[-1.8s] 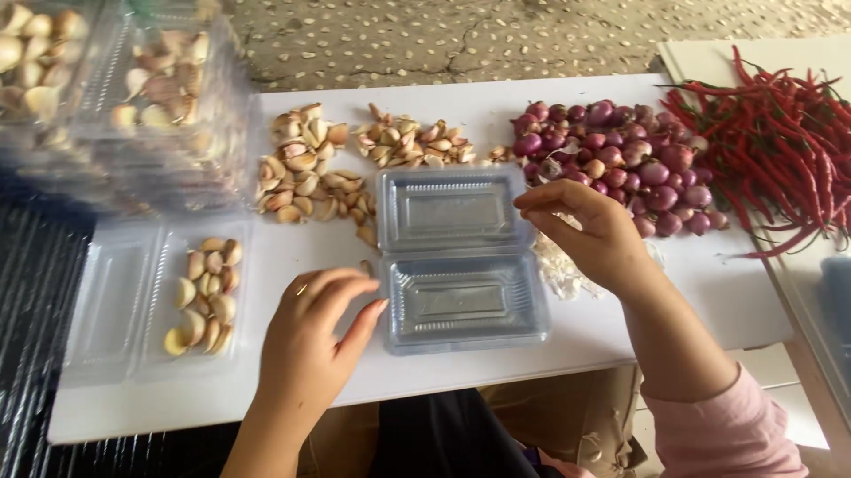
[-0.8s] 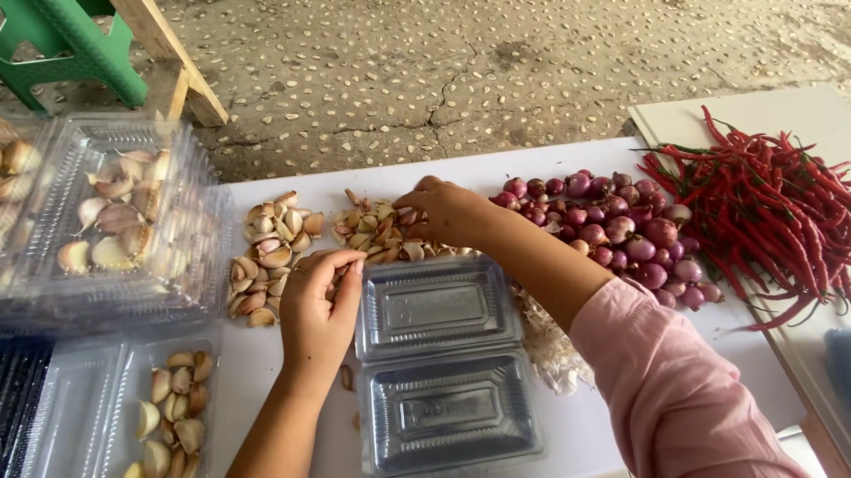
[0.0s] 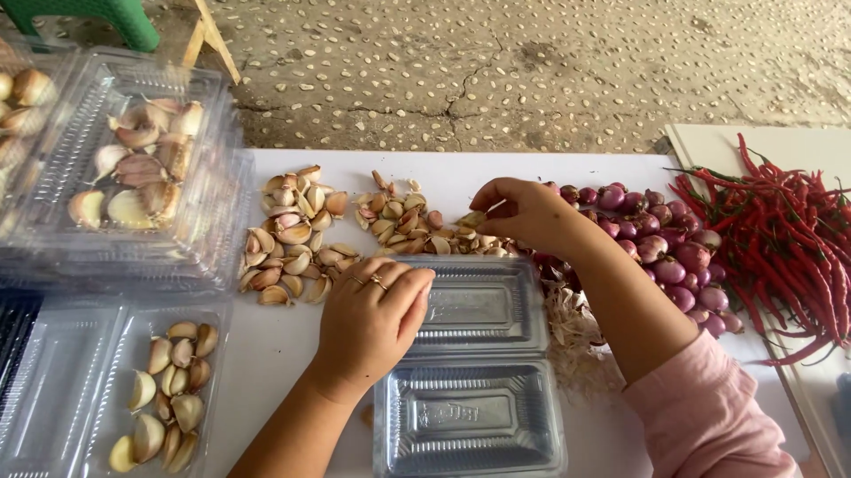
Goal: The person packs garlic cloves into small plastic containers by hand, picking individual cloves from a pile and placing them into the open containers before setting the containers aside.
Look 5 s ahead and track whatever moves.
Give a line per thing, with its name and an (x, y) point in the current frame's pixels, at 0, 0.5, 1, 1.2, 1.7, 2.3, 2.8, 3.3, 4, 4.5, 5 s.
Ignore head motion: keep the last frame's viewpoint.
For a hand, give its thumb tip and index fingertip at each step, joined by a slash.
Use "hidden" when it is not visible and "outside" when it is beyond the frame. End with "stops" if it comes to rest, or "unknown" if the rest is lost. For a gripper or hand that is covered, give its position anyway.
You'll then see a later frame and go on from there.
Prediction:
papery pale garlic clove: (472, 219) (483, 236) (494, 244) (485, 267) (466, 296) hidden hidden hidden hidden hidden hidden
plump tan garlic clove: hidden hidden hidden hidden hidden hidden hidden hidden (475, 290) (462, 297) (461, 302)
left hand: (425, 284)/(432, 275) (420, 276)/(428, 267) (424, 276)/(431, 270) (445, 288)/(440, 256) (454, 306)/(451, 292) (420, 273)/(426, 266) (414, 278)/(423, 272) (433, 294)/(440, 283) (470, 313)/(462, 282) (454, 308)/(458, 281) (459, 310)/(458, 292)
right hand: (481, 233)/(474, 209) (504, 235)/(488, 225) (513, 244)/(496, 235) (500, 267)/(479, 260) (466, 310)/(452, 286) (579, 322)/(570, 313) (460, 236)/(451, 221) (483, 222)/(474, 223) (479, 299)/(483, 283) (471, 310)/(471, 282) (465, 309)/(471, 289)

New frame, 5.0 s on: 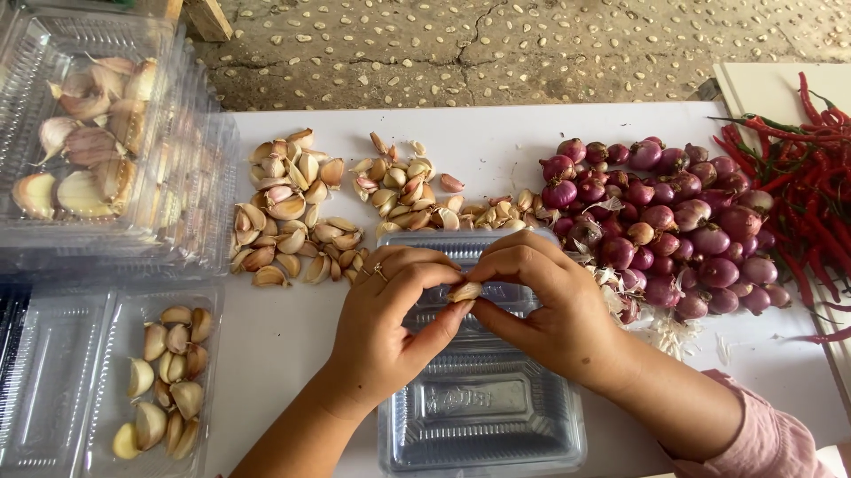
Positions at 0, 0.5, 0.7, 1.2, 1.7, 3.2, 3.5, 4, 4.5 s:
plump tan garlic clove: (464, 292) (461, 298) (460, 297) (456, 304) (470, 336) (424, 405) stops
slender curved garlic clove: hidden hidden hidden hidden hidden (359, 166) (375, 206) (357, 212) (362, 214)
left hand: (462, 301)/(461, 280) (460, 307)/(463, 281) (460, 306)/(464, 283) (458, 315)/(472, 281) (472, 351)/(467, 336) (339, 217)/(341, 210) (380, 231)/(341, 197) (325, 225)/(332, 203) (353, 232)/(341, 215)
right hand: (470, 298)/(476, 276) (479, 309)/(469, 293) (487, 303)/(477, 291) (587, 288)/(567, 277) (514, 362)/(486, 298) (373, 171)/(378, 162) (371, 198)/(357, 187) (375, 209)/(362, 198) (362, 218)/(352, 204)

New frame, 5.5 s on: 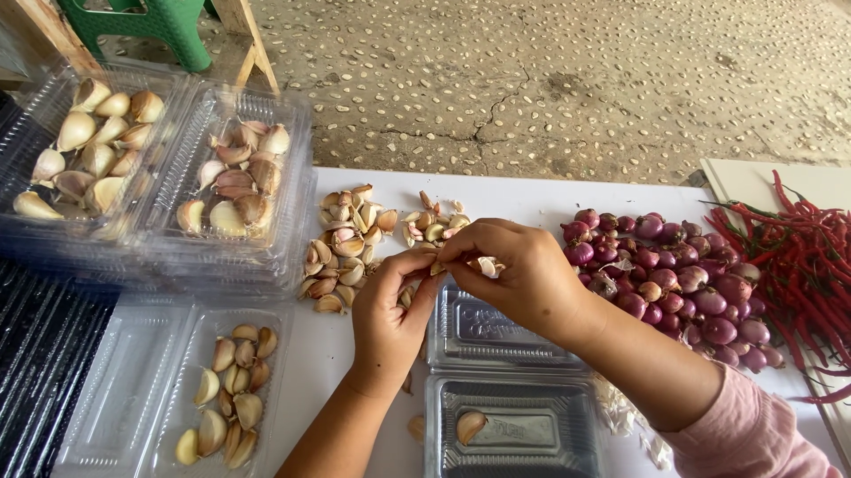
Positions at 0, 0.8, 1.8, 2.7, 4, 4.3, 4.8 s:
slender curved garlic clove: (437, 267) (469, 279) (455, 403) stops
blemished yellowish garlic clove: hidden hidden hidden hidden (494, 298) (499, 298) (514, 309)
left hand: (438, 272)/(432, 257) (463, 282)/(464, 270) (389, 251)/(394, 248) (392, 256)/(392, 247) (425, 263)/(434, 258) stops
right hand: (449, 259)/(446, 254) (621, 309)/(580, 285) (504, 369)/(461, 364) (431, 233)/(428, 223) (507, 305)/(482, 285) (516, 291)/(484, 283) (531, 305)/(497, 299)

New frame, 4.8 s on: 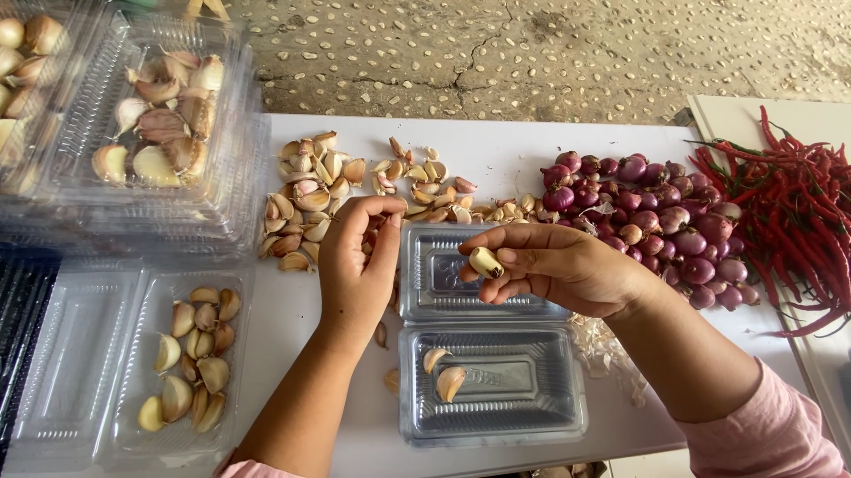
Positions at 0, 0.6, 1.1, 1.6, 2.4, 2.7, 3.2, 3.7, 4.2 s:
blemished yellowish garlic clove: (485, 262) (598, 277) (584, 290) hidden hidden hidden hidden hidden hidden
small cream garlic clove: hidden hidden hidden hidden (376, 194) (375, 206) (398, 204) stops
left hand: (394, 216)/(403, 211) (396, 221)/(404, 213) (385, 217)/(392, 208) (352, 211)/(360, 201) (363, 218)/(352, 183) (376, 217)/(366, 204) (391, 218)/(384, 213) stops
right hand: (504, 257)/(469, 252) (597, 286)/(585, 268) (541, 237)/(535, 221) (408, 168)/(416, 159) (381, 196)/(376, 209) (383, 197)/(381, 198) (409, 200)/(405, 190) (395, 216)/(394, 193) (421, 164)/(401, 190)

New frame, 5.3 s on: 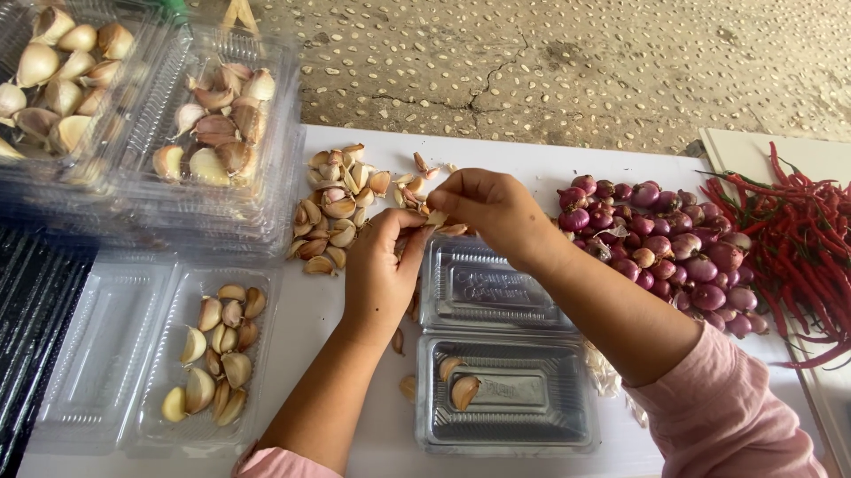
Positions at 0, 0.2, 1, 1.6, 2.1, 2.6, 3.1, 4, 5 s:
small cream garlic clove: (436, 216) (430, 210) (420, 209) (426, 214) (423, 212) (416, 207) (417, 215) (418, 213) (423, 207)
left hand: (431, 224)/(423, 223) (419, 221)/(417, 220) (418, 216)/(414, 215) (425, 222)/(421, 219) (421, 219)/(415, 219) (421, 216)/(413, 213) (417, 225)/(412, 219) (413, 219)/(408, 220) (416, 217)/(409, 218)
right hand: (431, 201)/(430, 206) (439, 171)/(427, 184) (415, 197)/(414, 200) (428, 195)/(424, 205) (424, 194)/(418, 200) (435, 185)/(433, 186) (431, 215)/(428, 205) (425, 211)/(423, 198) (469, 188)/(458, 168)

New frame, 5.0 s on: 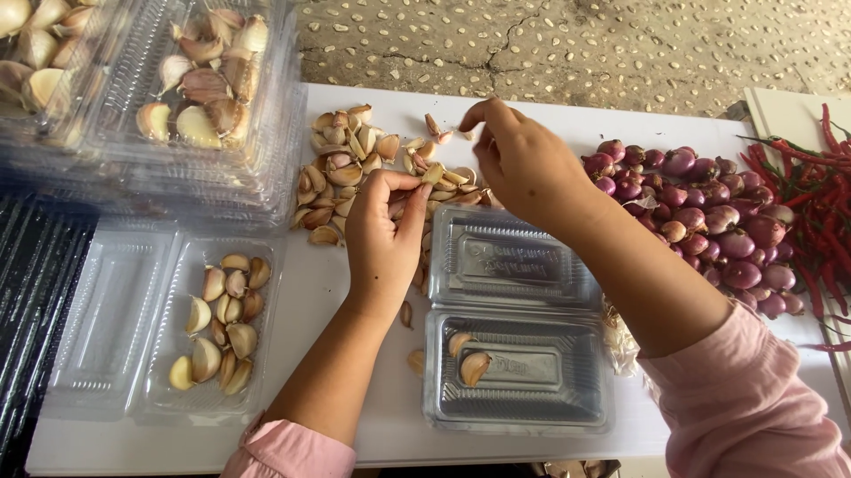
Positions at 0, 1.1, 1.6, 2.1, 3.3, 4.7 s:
small cream garlic clove: (432, 174) (467, 356) stops
broad orange-brown garlic clove: (387, 146) (387, 146) (376, 147) (370, 162) (434, 191) (408, 193)
left hand: (424, 185)/(415, 186) (411, 190)/(421, 182) (359, 178)/(358, 161) (354, 185)/(348, 157) (444, 197)/(434, 183) (428, 192)/(419, 185)
right hand: (483, 153)/(470, 130) (506, 352)/(472, 346) (409, 154)/(390, 136) (387, 175)/(387, 163) (445, 180)/(446, 173) (438, 167)/(450, 168)

